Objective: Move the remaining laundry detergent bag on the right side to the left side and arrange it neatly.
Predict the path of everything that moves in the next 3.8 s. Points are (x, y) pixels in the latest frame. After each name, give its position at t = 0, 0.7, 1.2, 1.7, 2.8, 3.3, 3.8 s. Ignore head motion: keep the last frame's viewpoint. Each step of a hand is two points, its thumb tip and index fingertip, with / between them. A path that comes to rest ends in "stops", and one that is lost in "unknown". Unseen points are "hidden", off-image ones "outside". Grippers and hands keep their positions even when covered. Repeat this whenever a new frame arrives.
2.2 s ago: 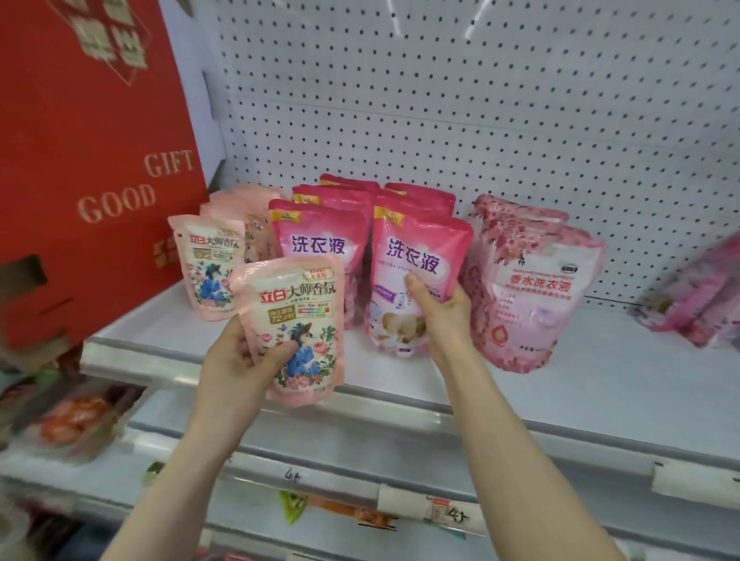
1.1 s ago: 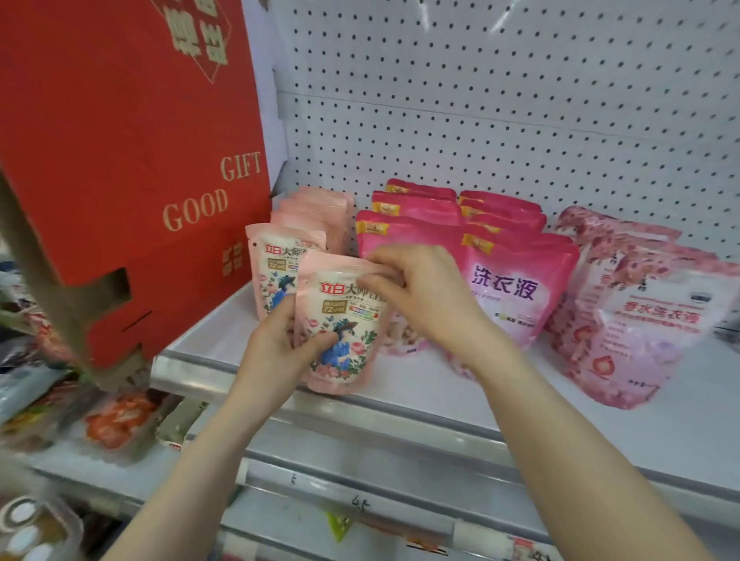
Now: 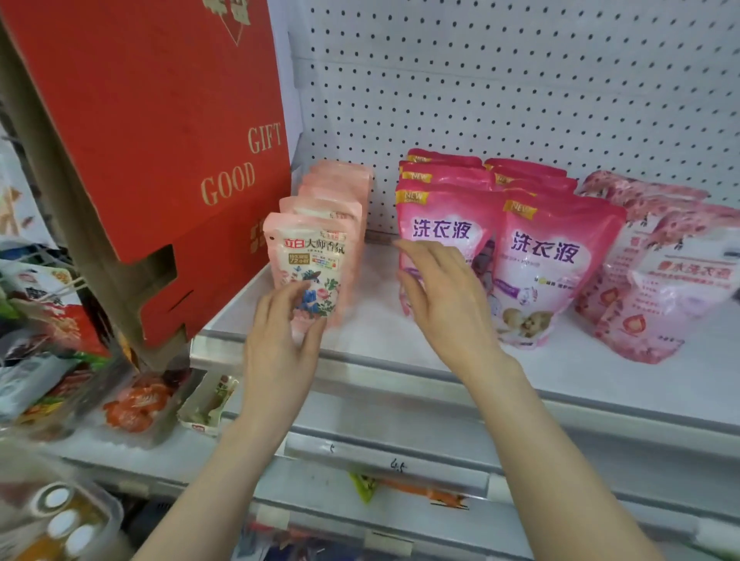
small peach detergent pouch: (310, 266) hidden hidden hidden hidden hidden (445, 288)
left hand: (321, 318)/(306, 280) (660, 462)/(674, 440) outside outside outside outside outside
right hand: (409, 273)/(406, 244) outside outside outside outside outside outside

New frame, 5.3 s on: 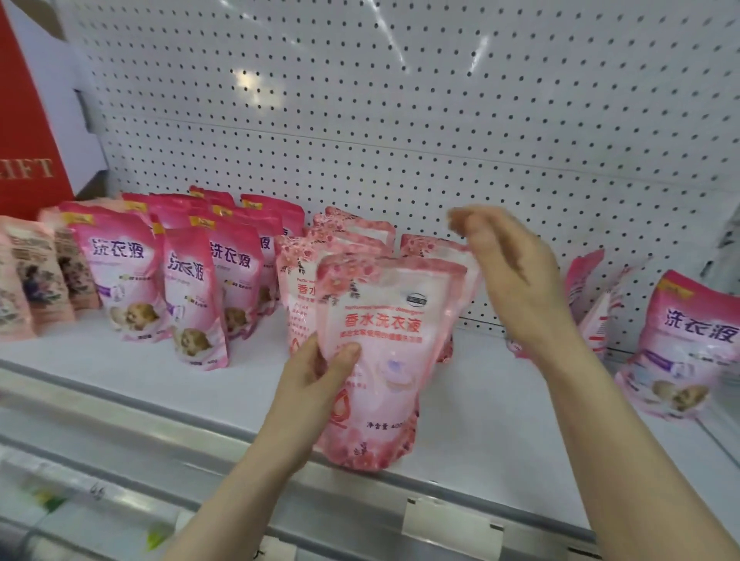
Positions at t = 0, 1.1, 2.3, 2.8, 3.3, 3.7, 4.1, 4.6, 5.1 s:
light pink floral detergent pouch: (379, 361) (425, 315) (459, 317) stops
light pink floral detergent pouch: (599, 318) (599, 318) (615, 314) (676, 379) (656, 383) (669, 401) (599, 399) (225, 462) outside
magenta detergent pouch with baby picture: (684, 347) (684, 347) (710, 364) outside outside outside (726, 404) (454, 435) (217, 383)
light pink floral detergent pouch: (301, 295) (331, 319) (337, 313) stops
left hand: (359, 343)/(359, 329) (334, 247)/(332, 244) (611, 337)/(590, 318) (668, 392)/(662, 396) (676, 370)/(652, 351) (671, 390)/(647, 371) (594, 377)/(575, 358) (213, 443)/(210, 420) outside
right hand: (465, 227)/(449, 221) (437, 257)/(438, 247) (707, 386)/(721, 374) outside outside outside outside (480, 411)/(480, 413) (201, 352)/(198, 361)

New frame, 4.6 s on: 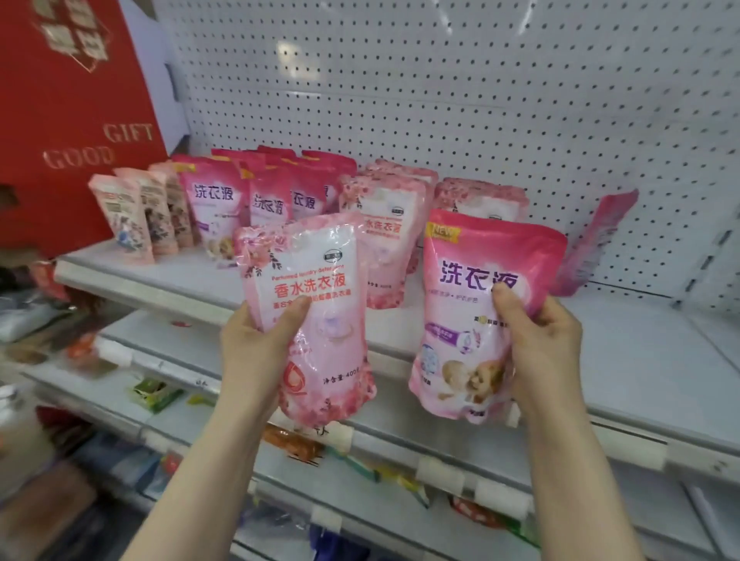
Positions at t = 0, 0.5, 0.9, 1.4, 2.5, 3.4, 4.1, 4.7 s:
light pink floral detergent pouch: (312, 318) (136, 297) (96, 250) (131, 245) (436, 270) (451, 271) (495, 265) (495, 265)
magenta detergent pouch with baby picture: (478, 318) (278, 274) (183, 209) (189, 218) (193, 231) stops
magenta detergent pouch with baby picture: (593, 243) (593, 243) (593, 243) (593, 243) (593, 243) (593, 243) (584, 257) (582, 307)
light pink floral detergent pouch: (384, 241) (384, 241) (384, 241) (384, 241) (368, 247) (367, 254) (354, 248) (354, 248)
left hand: (305, 302)/(301, 291) (113, 281)/(111, 268) (71, 232)/(68, 220) (100, 226)/(103, 216) (372, 187)/(382, 162) (385, 190)/(382, 193) (421, 247)/(433, 227) (562, 362)/(549, 329)
right hand: (497, 290)/(497, 291) (292, 247)/(291, 252) (193, 192)/(206, 209) (192, 208)/(198, 198) (440, 198)/(439, 201) (477, 182)/(470, 187) (630, 242)/(615, 251) (619, 284)/(625, 272)

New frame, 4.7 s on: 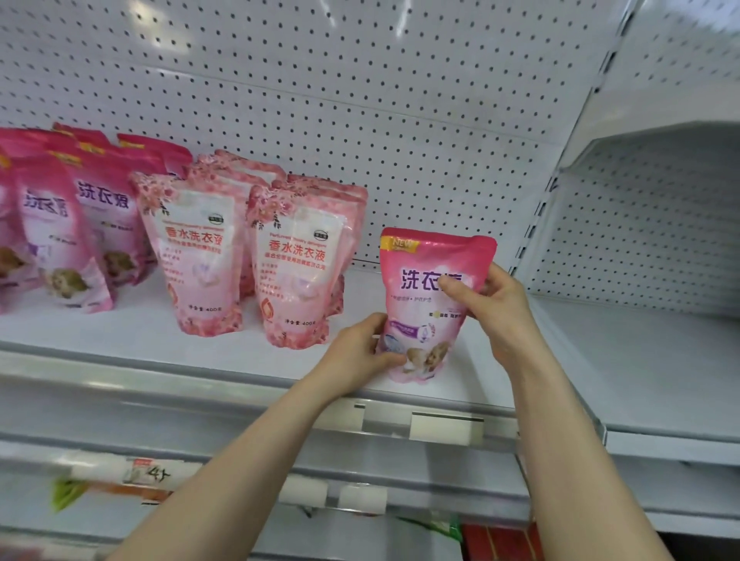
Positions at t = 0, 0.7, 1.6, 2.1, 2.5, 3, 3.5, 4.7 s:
magenta detergent pouch with baby picture: (425, 303) (220, 290) (57, 269) (57, 269) (57, 269) (57, 269) (57, 269) (7, 250)
left hand: (404, 361)/(396, 328) (50, 250)/(65, 223) outside outside (35, 133)/(56, 132) (29, 113)/(37, 113) outside outside
right hand: (443, 283)/(449, 271) (197, 237)/(196, 222) outside outside/(28, 154) (110, 154)/(119, 155) (57, 120)/(82, 125) (74, 147)/(81, 143) outside

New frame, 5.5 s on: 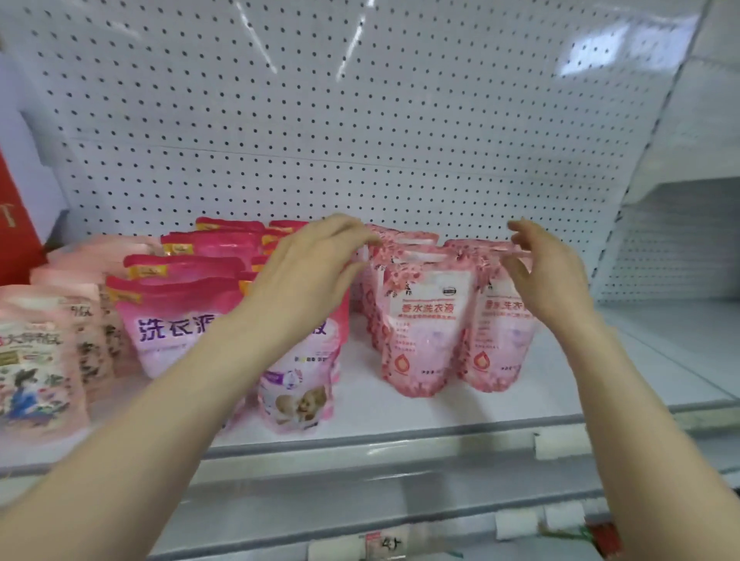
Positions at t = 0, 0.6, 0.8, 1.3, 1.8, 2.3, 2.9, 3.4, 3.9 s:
light pink floral detergent pouch: (499, 324) (499, 326) (500, 331) (489, 348) stops
light pink floral detergent pouch: (423, 327) (430, 333) (426, 341) (416, 345) stops
left hand: (360, 262)/(377, 234) (461, 266)/(450, 272) (463, 269)/(451, 275) (430, 242)/(426, 234) (411, 257)/(404, 259) (421, 253)/(421, 252) (404, 215)/(412, 218) (392, 232)/(390, 233) (405, 214)/(403, 212)
right hand: (507, 257)/(509, 228) (505, 270)/(511, 277) (514, 267)/(516, 273) (493, 254)/(494, 254) (480, 261)/(511, 250) (482, 252)/(482, 252) (477, 243)/(473, 241) (467, 244)/(464, 244) (481, 221)/(472, 218)

